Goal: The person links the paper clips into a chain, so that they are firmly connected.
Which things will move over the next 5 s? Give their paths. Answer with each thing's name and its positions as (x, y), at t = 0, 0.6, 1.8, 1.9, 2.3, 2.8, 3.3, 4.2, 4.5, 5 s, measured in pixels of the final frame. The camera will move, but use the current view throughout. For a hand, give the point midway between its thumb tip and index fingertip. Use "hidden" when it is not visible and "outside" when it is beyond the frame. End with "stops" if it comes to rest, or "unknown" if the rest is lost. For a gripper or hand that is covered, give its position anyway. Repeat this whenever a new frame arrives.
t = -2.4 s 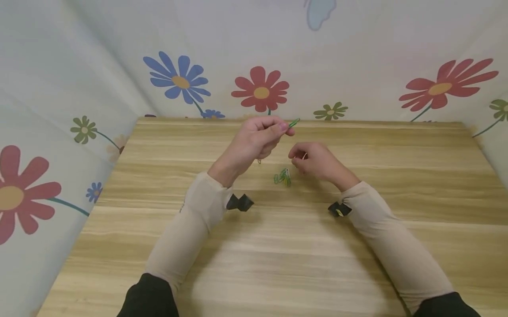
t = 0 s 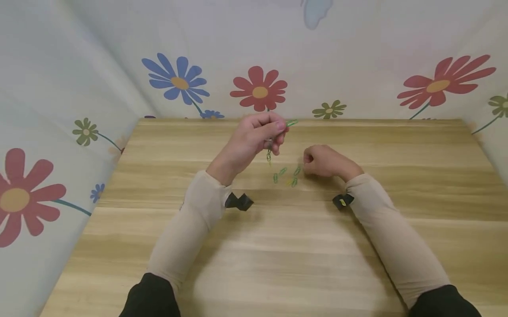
paper clip chain: (271, 145) (271, 148) (281, 155) (281, 158) (268, 159) (257, 150) (257, 150) (263, 145) (269, 149) (278, 152)
white paper clip: (302, 162) (302, 126) (300, 138) (300, 140) (296, 133) (282, 117) (283, 120) (285, 119) (292, 126) (303, 136)
green paper clip: (298, 171) (298, 171) (298, 171) (298, 171) (298, 171) (298, 171) (296, 172) (301, 169) (304, 148) (308, 140)
left hand: (280, 130) (285, 135) (291, 144) (293, 148) (286, 145) (275, 130) (276, 131) (276, 131) (283, 137) (290, 143)
right hand: (302, 164) (297, 128) (299, 137) (298, 139) (301, 133) (293, 159) (292, 175) (298, 167) (301, 147) (308, 140)

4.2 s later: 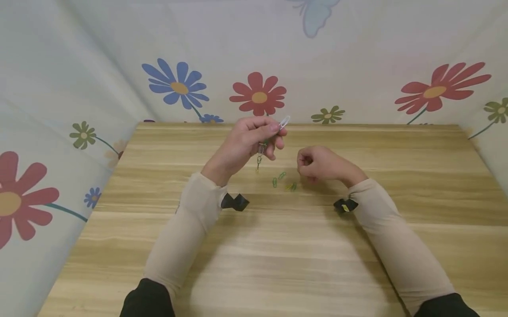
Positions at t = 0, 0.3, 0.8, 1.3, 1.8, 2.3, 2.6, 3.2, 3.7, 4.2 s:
paper clip chain: (262, 148) (268, 151) (277, 155) (278, 154) (279, 153) (283, 154) (294, 162) (269, 149) (266, 145) (271, 141)
white paper clip: (284, 122) (291, 129) (302, 139) (302, 138) (302, 136) (304, 138) (301, 150) hidden hidden (272, 130)
green paper clip: (300, 172) (303, 151) (308, 142) (318, 134) (318, 134) (320, 133) (312, 142) (288, 124) (281, 118) (273, 115)
left hand: (276, 134) (282, 140) (289, 145) (289, 144) (290, 142) (292, 147) (299, 147) (280, 131) (274, 126) (269, 122)
right hand: (297, 171) (300, 150) (307, 142) (314, 137) (313, 138) (316, 137) (309, 143) (292, 158) (287, 181) (285, 186)

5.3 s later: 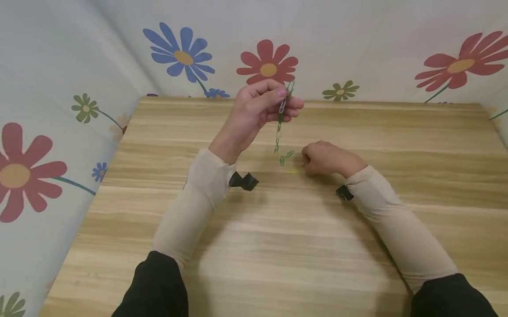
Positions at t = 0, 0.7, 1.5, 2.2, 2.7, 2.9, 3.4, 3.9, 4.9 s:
paper clip chain: (281, 117) (279, 120) (296, 135) (300, 147) (314, 143) (309, 145) (281, 121) (278, 121) (284, 145)
green paper clip: (291, 88) (288, 90) (314, 111) (323, 121) hidden hidden hidden hidden hidden
green paper clip: (304, 163) (303, 167) (326, 120) (338, 115) (334, 115) (332, 114) (291, 79) (294, 81) (317, 117)
yellow paper clip: (293, 171) (293, 171) (293, 171) (293, 171) (293, 171) (293, 171) (293, 171) (301, 156) (326, 111)
left hand: (281, 99) (279, 99) (304, 116) (314, 126) (317, 125) (314, 131) (279, 98) (280, 101) (298, 127)
right hand: (305, 167) (303, 172) (320, 116) (331, 113) (329, 115) (327, 113) (291, 161) (293, 171) (318, 115)

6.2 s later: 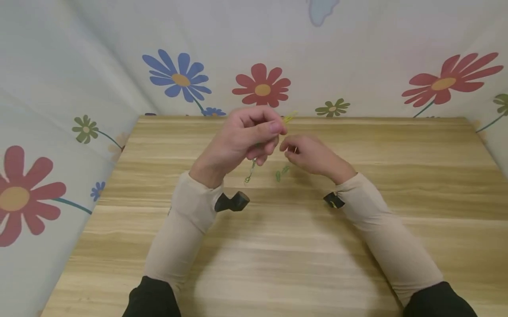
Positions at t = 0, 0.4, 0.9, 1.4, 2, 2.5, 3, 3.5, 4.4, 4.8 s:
paper clip chain: (254, 161) (254, 165) (248, 164) (249, 162) (256, 164) (263, 168) (267, 172) (272, 172) (270, 176) (262, 173)
yellow paper clip: (288, 118) (277, 113) (278, 118) (282, 120) (287, 121) (298, 129) (305, 140) (304, 136) (307, 141) (306, 148)
green paper clip: (286, 169) (284, 171) (286, 170) (288, 169) (293, 165) (314, 140) (316, 140) (307, 140) (312, 143) (314, 144)
left hand: (275, 134) (265, 130) (264, 133) (267, 135) (271, 136) (281, 141) (285, 149) (287, 145) (292, 148) (297, 151)
right hand: (280, 152) (285, 171) (284, 170) (289, 172) (291, 164) (311, 137) (313, 135) (299, 135) (293, 147) (307, 148)

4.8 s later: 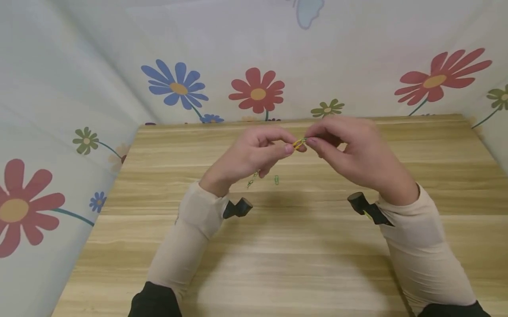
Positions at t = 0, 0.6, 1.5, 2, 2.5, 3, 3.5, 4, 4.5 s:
paper clip chain: (257, 172) (254, 168) (232, 155) (236, 154) (239, 158) (240, 160) (247, 160) (251, 160) (256, 167)
green paper clip: (304, 140) (288, 124) (262, 110) (263, 108) (266, 109) (275, 112) (280, 116) (280, 118) (292, 127)
green paper clip: (276, 180) (276, 180) hidden hidden hidden hidden hidden hidden (300, 147)
left hand: (290, 149) (273, 137) (255, 120) (253, 120) (254, 122) (262, 125) (266, 128) (266, 129) (279, 137)
right hand: (300, 146) (283, 149) (272, 183) (285, 178) (290, 177) (292, 177) (295, 177) (300, 178) (299, 149)

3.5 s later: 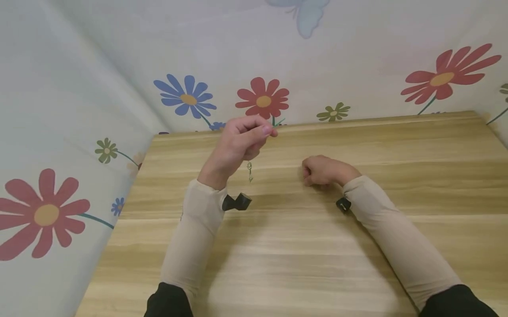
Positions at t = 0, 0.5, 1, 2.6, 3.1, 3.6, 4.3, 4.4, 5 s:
paper clip chain: (249, 165) (253, 165) (259, 171) (343, 132) (375, 119) (395, 117) (382, 134) (377, 143) (362, 141)
yellow paper clip: hidden hidden hidden (375, 105) (427, 89) (466, 84) hidden hidden hidden
green paper clip: (279, 122) (279, 124) (292, 132) (391, 87) hidden hidden hidden hidden hidden
green paper clip: hidden hidden (303, 150) (407, 72) (457, 71) (502, 69) hidden hidden hidden
left hand: (267, 134) (267, 134) (279, 142) (302, 160) (307, 162) (304, 156) (288, 144) (288, 141) (275, 123)
right hand: (301, 180) (306, 180) (302, 152) (410, 80) unknown

